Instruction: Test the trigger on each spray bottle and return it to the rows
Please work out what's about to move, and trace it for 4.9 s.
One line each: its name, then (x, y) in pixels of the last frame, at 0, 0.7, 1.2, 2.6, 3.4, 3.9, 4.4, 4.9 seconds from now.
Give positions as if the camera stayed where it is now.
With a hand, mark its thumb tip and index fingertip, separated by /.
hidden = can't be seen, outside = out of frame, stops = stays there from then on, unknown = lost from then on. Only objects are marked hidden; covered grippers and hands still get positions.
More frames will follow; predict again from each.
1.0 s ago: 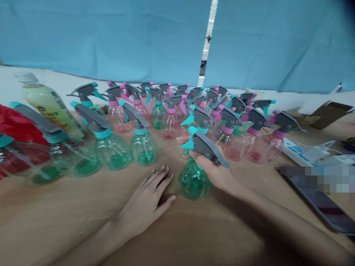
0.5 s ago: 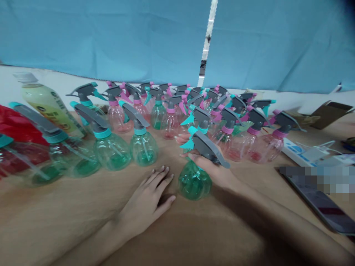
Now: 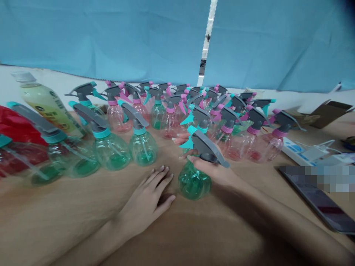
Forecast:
right hand: (188, 159)/(179, 137) (185, 153)/(184, 152) (186, 152)/(184, 150) (187, 155)/(182, 139) (187, 157)/(180, 139) (185, 152)/(185, 152) (184, 152)/(184, 152) (181, 159)/(183, 150)

